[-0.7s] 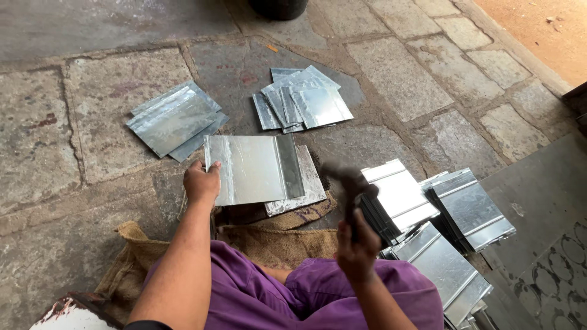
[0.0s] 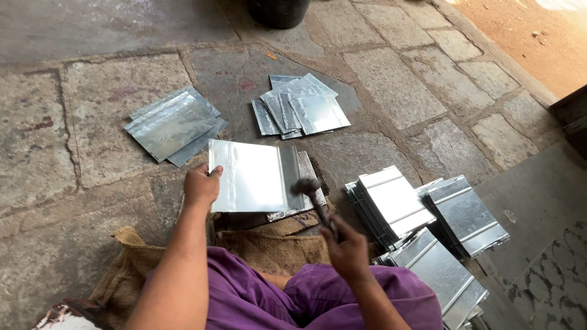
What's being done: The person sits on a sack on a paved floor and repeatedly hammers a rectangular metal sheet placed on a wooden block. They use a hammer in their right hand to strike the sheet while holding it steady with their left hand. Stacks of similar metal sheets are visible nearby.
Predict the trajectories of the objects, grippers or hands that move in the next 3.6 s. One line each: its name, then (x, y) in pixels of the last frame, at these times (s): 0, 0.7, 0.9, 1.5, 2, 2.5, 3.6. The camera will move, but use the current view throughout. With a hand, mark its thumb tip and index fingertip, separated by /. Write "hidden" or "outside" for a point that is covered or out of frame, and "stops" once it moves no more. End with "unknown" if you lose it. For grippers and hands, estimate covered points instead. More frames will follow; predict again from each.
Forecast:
rectangular metal sheet with folded edge: (256, 177) (256, 189) (255, 190) (278, 156) (259, 189) (250, 176) (252, 174)
hammer: (316, 204) (317, 169) (305, 176) (367, 182) (365, 177) (388, 184) (332, 187)
left hand: (223, 167)/(220, 170) (224, 173)/(221, 169) (224, 175)/(221, 173) (233, 173)/(236, 170) (232, 182)/(203, 179) (232, 173)/(194, 173) (230, 168)/(199, 168)
right hand: (324, 230)/(329, 216) (319, 190)/(325, 180) (310, 194)/(316, 184) (362, 201)/(362, 194) (357, 197)/(359, 187) (371, 205)/(383, 191) (333, 216)/(331, 210)

